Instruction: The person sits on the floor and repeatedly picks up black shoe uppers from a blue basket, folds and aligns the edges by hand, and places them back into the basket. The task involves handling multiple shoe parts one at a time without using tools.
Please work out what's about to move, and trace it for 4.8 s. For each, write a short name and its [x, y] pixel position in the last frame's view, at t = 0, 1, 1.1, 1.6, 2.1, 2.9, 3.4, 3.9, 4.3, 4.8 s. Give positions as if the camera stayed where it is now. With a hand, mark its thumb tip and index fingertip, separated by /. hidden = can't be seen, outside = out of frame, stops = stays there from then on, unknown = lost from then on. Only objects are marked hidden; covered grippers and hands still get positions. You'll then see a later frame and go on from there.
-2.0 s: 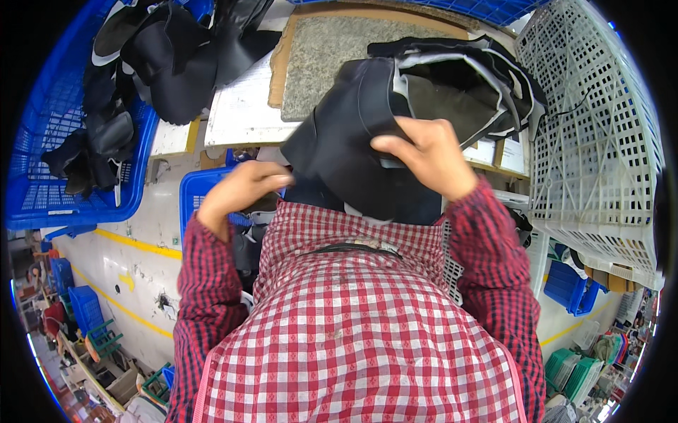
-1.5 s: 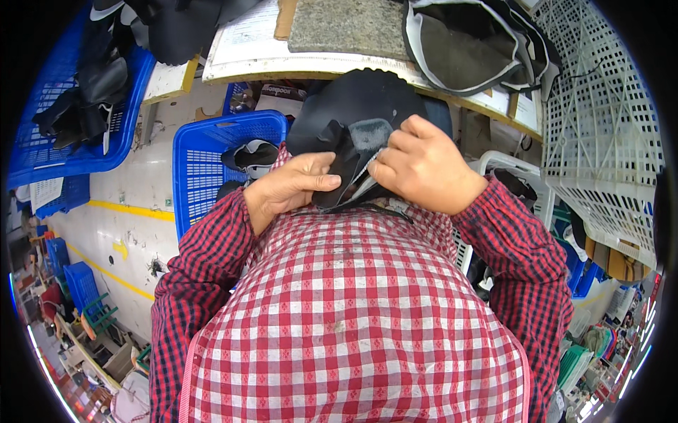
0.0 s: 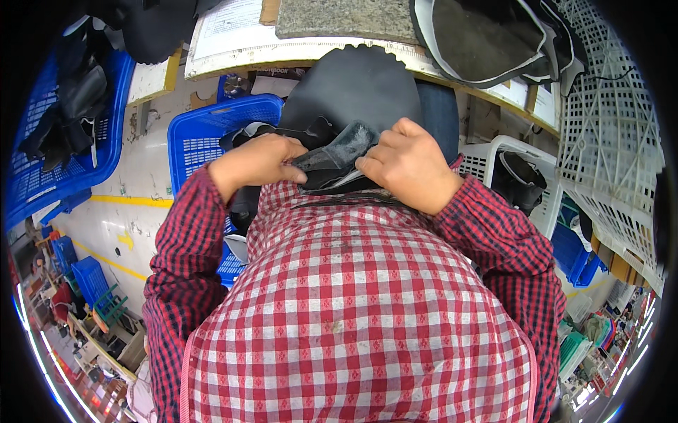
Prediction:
left hand: [302, 178]/[306, 157] [339, 164]/[343, 150] [345, 155]/[340, 147] [344, 147]/[351, 141] [344, 150]/[353, 142] [337, 153]/[348, 142] [337, 141]/[345, 140] [340, 144]/[346, 142] [342, 144]/[347, 143] [344, 141]/[348, 139]
right hand: [375, 169]/[377, 170] [367, 160]/[373, 149] [369, 158]/[371, 145] [371, 151]/[380, 152] [365, 148]/[378, 152] [359, 152]/[372, 155] [351, 145]/[362, 150] stops

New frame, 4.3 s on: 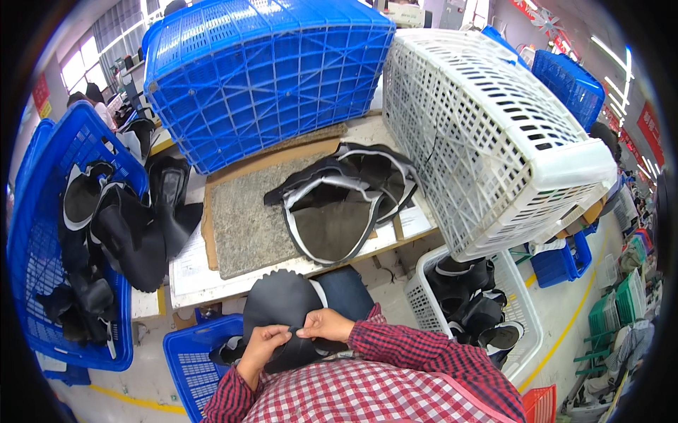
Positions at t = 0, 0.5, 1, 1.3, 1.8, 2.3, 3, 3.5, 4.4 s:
black shoe upper: [284, 313] [281, 314] [285, 316] [285, 314] [287, 312] [287, 314] [248, 340] [294, 342] [287, 344]
left hand: [289, 336]/[293, 334] [290, 334]/[293, 332] [295, 340]/[294, 335] [297, 340]/[299, 332] [297, 336]/[298, 332] [296, 334]/[295, 333] [207, 331]/[221, 320] [279, 333]/[293, 323] [288, 330]/[291, 327]
right hand: [297, 333]/[307, 334] [297, 333]/[306, 332] [306, 334]/[310, 335] [305, 332]/[310, 333] [304, 333]/[309, 333] [310, 325]/[307, 302] [267, 332]/[273, 323] [312, 336]/[317, 329] [303, 339]/[298, 313]

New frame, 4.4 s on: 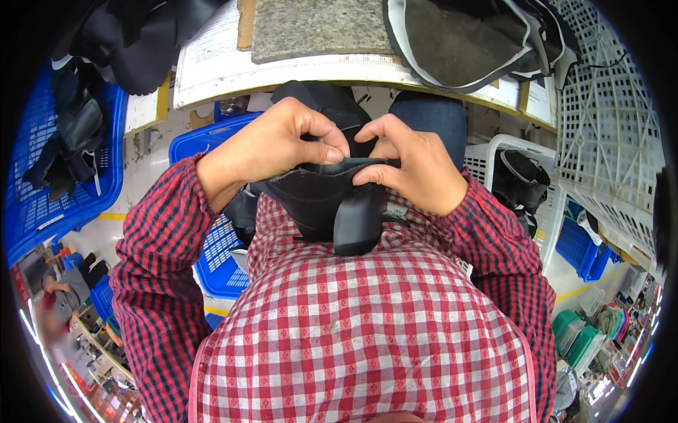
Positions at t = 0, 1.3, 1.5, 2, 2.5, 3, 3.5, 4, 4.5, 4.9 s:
black shoe upper: [331, 182] [331, 172] [329, 172] [330, 163] [325, 163] [323, 162] [321, 161] [324, 165] stops
left hand: [339, 161]/[345, 156] [313, 150]/[325, 144] [309, 151]/[321, 147] [324, 135]/[335, 131] [322, 134]/[333, 129] [320, 136]/[332, 130] [317, 130]/[325, 128] [308, 124]/[315, 131] [306, 120]/[315, 132] [305, 152]/[300, 138]
right hand: [357, 180]/[364, 139] [346, 184]/[351, 175] [347, 182]/[350, 175] [343, 163]/[345, 153] [338, 162]/[342, 155] [338, 162]/[339, 155] [336, 162]/[339, 157] [335, 170]/[337, 160] [334, 168]/[336, 157] [337, 164]/[343, 155]

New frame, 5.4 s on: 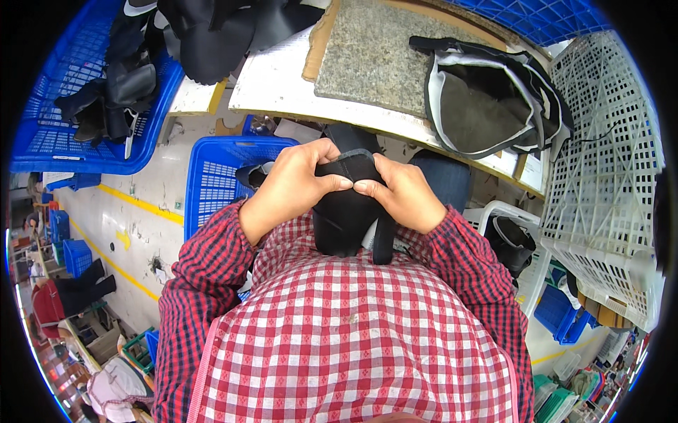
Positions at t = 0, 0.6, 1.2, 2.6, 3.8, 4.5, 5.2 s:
black shoe upper: [347, 197] [351, 200] [348, 200] [328, 180] [321, 184] [319, 188] [333, 194]
left hand: [345, 185]/[337, 169] [349, 174]/[351, 167] [348, 175]/[344, 169] [323, 166]/[324, 144] [317, 166]/[316, 149] [313, 166]/[311, 155] [328, 164]/[328, 161]
right hand: [356, 188]/[370, 177] [361, 186]/[357, 165] [347, 184]/[355, 170] [330, 175]/[344, 156] [321, 176]/[337, 163] [315, 178]/[334, 162] [328, 182]/[350, 170]

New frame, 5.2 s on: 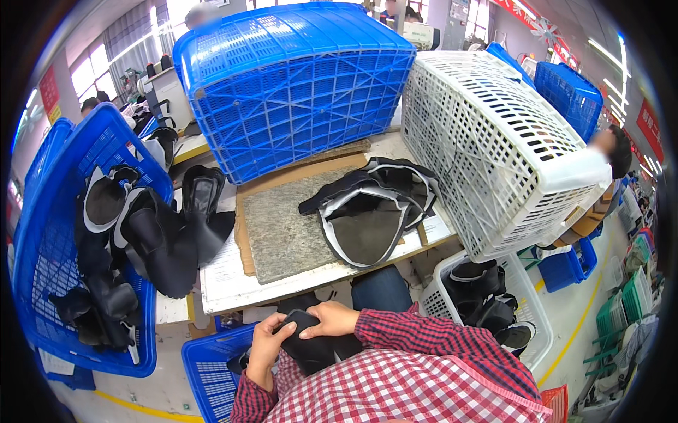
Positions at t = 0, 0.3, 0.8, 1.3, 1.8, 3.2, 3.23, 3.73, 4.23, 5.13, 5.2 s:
black shoe upper: [309, 343] [319, 339] [320, 336] [325, 336] [323, 335] [325, 337] [325, 337] [326, 336] [313, 341] [299, 339] [298, 338]
left hand: [294, 325]/[293, 323] [302, 323]/[299, 323] [303, 321]/[298, 318] [312, 323]/[302, 310] [319, 324]/[306, 307] [330, 318]/[316, 315] [329, 319]/[316, 316] [325, 319]/[311, 318] [316, 320]/[306, 320] [296, 324]/[285, 328] [292, 324]/[282, 329]
right hand: [301, 337]/[312, 321] [309, 324]/[314, 320] [311, 321]/[308, 313] [321, 323]/[314, 311] [315, 315]/[310, 312] [317, 309]/[323, 311] [317, 309]/[324, 311] [317, 310]/[322, 310] [305, 316]/[304, 311] [295, 319]/[299, 316] [296, 322]/[301, 319]

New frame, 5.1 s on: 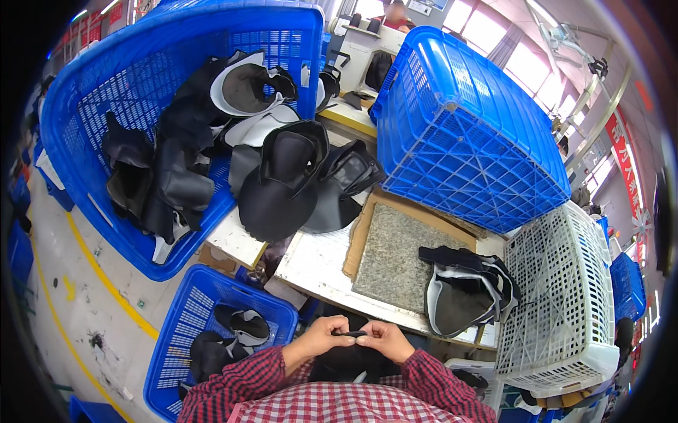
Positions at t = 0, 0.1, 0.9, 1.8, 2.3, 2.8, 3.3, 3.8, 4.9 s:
black shoe upper: [347, 355] [347, 355] [339, 355] [349, 365] [364, 370] [350, 355] [321, 328] [382, 357] [392, 329]
left hand: [355, 342]/[341, 339] [352, 340]/[339, 338] [341, 330]/[344, 327] [337, 347]/[333, 344] [356, 354]/[351, 351] [315, 310]/[320, 311] [308, 308]/[318, 309] [369, 342]/[378, 321] [378, 365]/[389, 358]
right hand: [357, 337]/[361, 337] [356, 340]/[360, 339] [358, 346]/[357, 342] [364, 356]/[375, 355] [376, 359]/[374, 356] [411, 346]/[407, 348] [384, 359]/[377, 329] [401, 363]/[401, 346] [443, 322]/[442, 316]

